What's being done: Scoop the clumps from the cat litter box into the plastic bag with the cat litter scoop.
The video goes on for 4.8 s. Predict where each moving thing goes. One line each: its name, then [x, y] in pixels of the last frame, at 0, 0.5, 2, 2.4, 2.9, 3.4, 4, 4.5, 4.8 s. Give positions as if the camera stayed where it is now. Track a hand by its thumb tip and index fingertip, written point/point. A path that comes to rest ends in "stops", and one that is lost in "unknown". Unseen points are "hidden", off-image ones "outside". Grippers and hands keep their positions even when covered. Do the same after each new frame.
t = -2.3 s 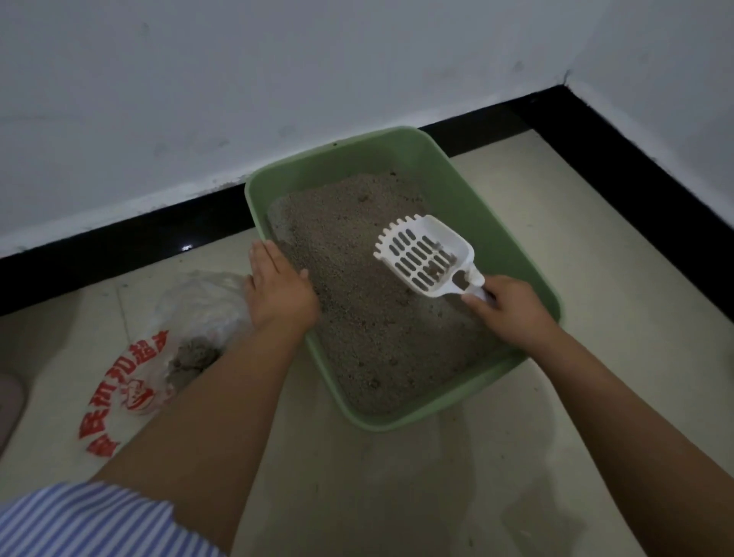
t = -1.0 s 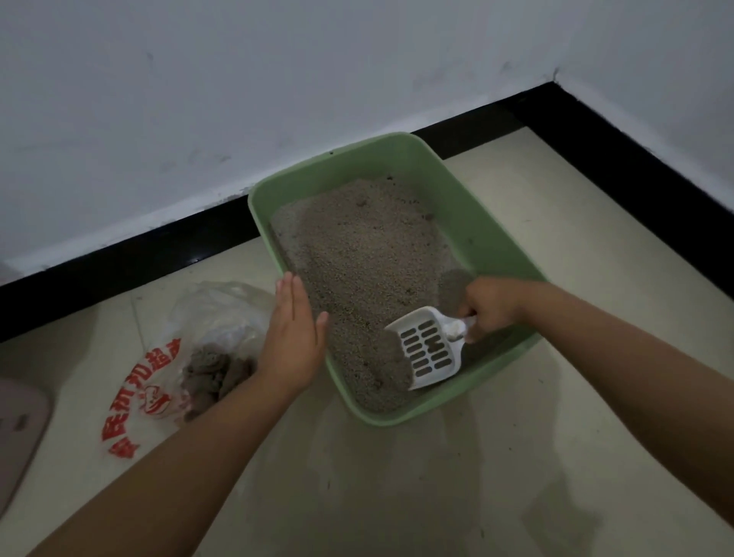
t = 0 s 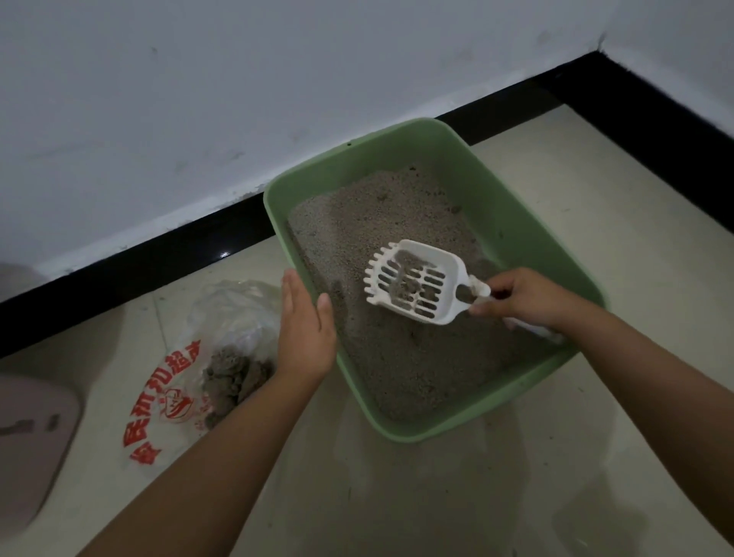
white slotted litter scoop: [461, 292] [445, 317] [384, 254] [468, 243] [514, 267] [528, 286] [500, 312] [413, 303] [476, 266]
right hand: [470, 312]/[474, 312] [453, 335]/[472, 336] [383, 268]/[398, 280] [468, 256]/[495, 280] [519, 284]/[536, 294] [539, 307]/[543, 304] [509, 323]/[520, 321] [414, 317]/[435, 325] [475, 284]/[500, 299]

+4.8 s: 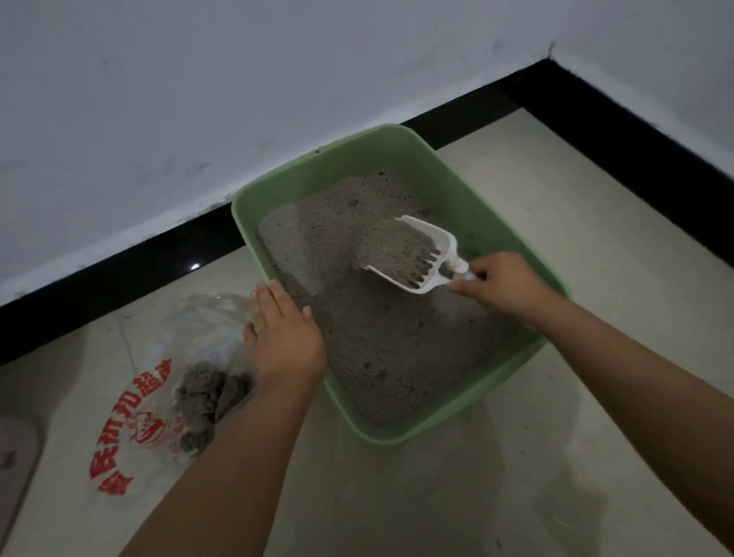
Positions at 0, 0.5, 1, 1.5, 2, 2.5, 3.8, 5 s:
white slotted litter scoop: [446, 266] [472, 268] [412, 206] [403, 179] [421, 243] [430, 241] [410, 171] [445, 306]
left hand: [300, 303]/[263, 276] [303, 304]/[265, 276] [303, 307]/[265, 280] [300, 302]/[263, 275] [296, 303]/[261, 278] [300, 300]/[262, 275] [303, 313]/[266, 289] [318, 326]/[278, 294]
right hand: [446, 284]/[471, 297] [464, 267]/[481, 298] [416, 227]/[425, 249] [405, 220]/[422, 234] [436, 262]/[454, 275] [440, 266]/[462, 282] [410, 216]/[429, 230] [439, 297]/[470, 315]

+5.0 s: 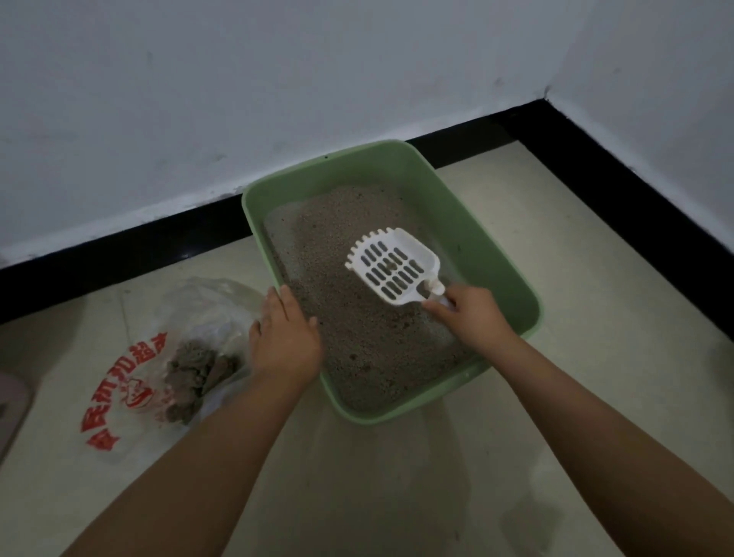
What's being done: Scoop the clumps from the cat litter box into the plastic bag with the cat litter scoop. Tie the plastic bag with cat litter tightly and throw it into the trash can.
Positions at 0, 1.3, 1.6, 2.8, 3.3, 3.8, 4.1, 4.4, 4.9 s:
white slotted litter scoop: [423, 288] [214, 366] [271, 318] [421, 363] stops
clear plastic bag with red print: [180, 368] [200, 385] [208, 380] [204, 379] [167, 371] [195, 359] [153, 336] [161, 337] [197, 377]
left hand: [311, 313]/[277, 281] [110, 424]/[109, 432] [121, 409]/[100, 384] [137, 447]/[136, 448] [33, 386]/[24, 390] [16, 285]/[12, 258] outside outside [28, 294]/outside
right hand: [424, 298]/[450, 316] [277, 376]/[283, 380] [302, 314]/[317, 331] [219, 290]/[244, 295] [160, 263]/[134, 263] [227, 298]/[252, 309] [148, 104]/[113, 138] [185, 155]/[178, 167] [171, 254]/[205, 198]

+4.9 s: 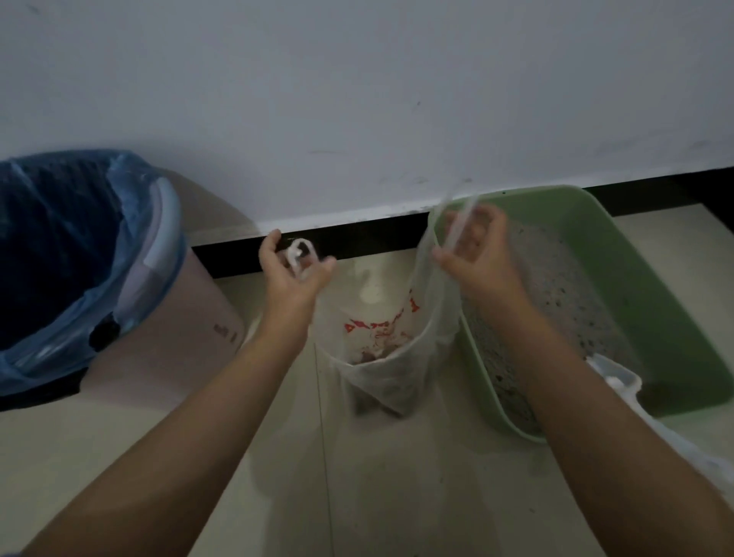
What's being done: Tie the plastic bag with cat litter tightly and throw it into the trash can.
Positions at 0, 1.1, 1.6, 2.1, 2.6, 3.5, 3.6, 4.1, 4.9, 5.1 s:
clear plastic bag with red print: [384, 354] [395, 363] [387, 368] [380, 367] [392, 371] [395, 366] [397, 364] [406, 387] [404, 401] [401, 399]
left hand: [326, 261]/[288, 226] [332, 266]/[343, 300] [355, 320]/[365, 323] [363, 291]/[377, 301] [378, 358]/[372, 349] [358, 292]/[370, 308] [318, 283]/[342, 309] [348, 356]/[323, 394] [363, 337]/[366, 350] [370, 324]/[389, 340]
right hand: [425, 253]/[451, 216] [437, 301]/[435, 310] [413, 320]/[409, 342] [404, 338]/[403, 339] [409, 331]/[409, 338] [424, 321]/[431, 318] [442, 312]/[451, 311] [486, 320]/[489, 327] [427, 400]/[431, 402] [435, 396]/[446, 409]

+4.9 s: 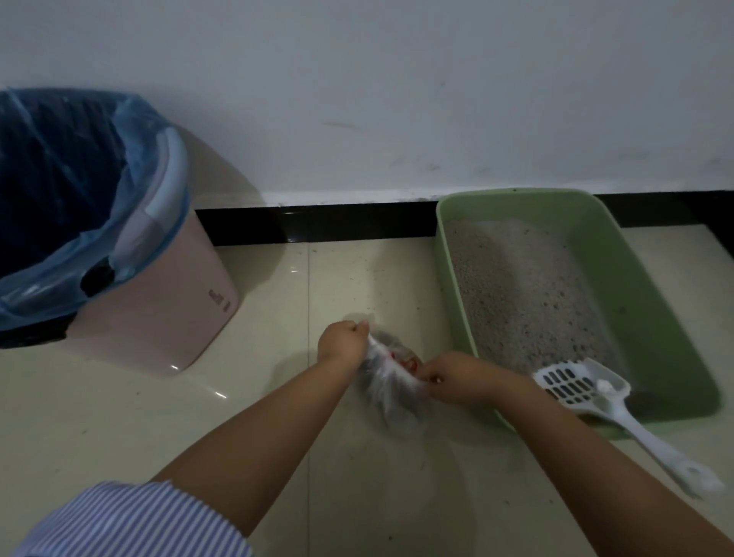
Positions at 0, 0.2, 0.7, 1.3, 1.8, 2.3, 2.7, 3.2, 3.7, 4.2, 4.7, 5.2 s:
clear plastic bag with red print: [395, 385] [394, 383] [395, 401] [393, 397] [406, 401] [391, 384] [391, 369] [392, 360] [386, 383] [382, 371] [390, 380] [381, 381]
left hand: [360, 318]/[360, 331] [370, 304]/[387, 322] [408, 367]/[394, 373] [398, 370]/[381, 352] [411, 383]/[399, 353] [383, 325]/[377, 355] [373, 325]/[386, 344] [371, 355]/[373, 349] [359, 341]/[356, 337] [361, 341]/[379, 343] [376, 372]/[371, 382] [372, 386]/[376, 371]
right hand: [419, 385]/[421, 388] [427, 382]/[436, 396] [466, 330]/[471, 344] [439, 386]/[418, 351] [438, 336]/[447, 351] [414, 358]/[402, 313] [417, 323]/[431, 347] [408, 391]/[424, 413] [373, 368]/[371, 366] [402, 379]/[400, 386] [398, 357]/[391, 346] [391, 368]/[391, 372]

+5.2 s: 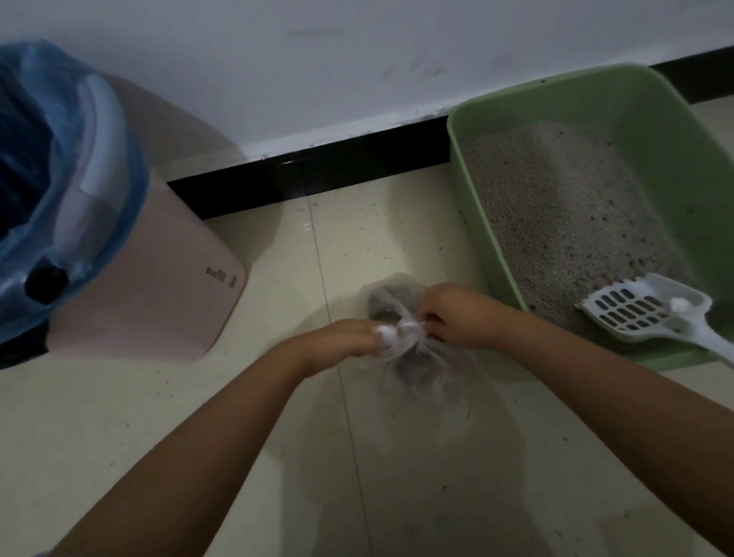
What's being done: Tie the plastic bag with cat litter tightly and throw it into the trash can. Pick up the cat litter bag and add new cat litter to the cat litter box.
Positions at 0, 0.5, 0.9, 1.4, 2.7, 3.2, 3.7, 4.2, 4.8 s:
clear plastic bag with red print: [411, 342] [410, 335] [403, 338] [411, 334] [8, 229] [15, 245] [22, 261] [22, 261] hidden
left hand: [401, 344]/[404, 326] [380, 335]/[374, 333] [360, 365]/[363, 358] [412, 358]/[401, 309] outside [107, 124]/[89, 85] outside unknown
right hand: [419, 320]/[420, 325] [426, 321]/[426, 304] [425, 326]/[432, 320] [420, 333]/[425, 332] outside/[37, 152] [215, 176]/[231, 153] outside unknown

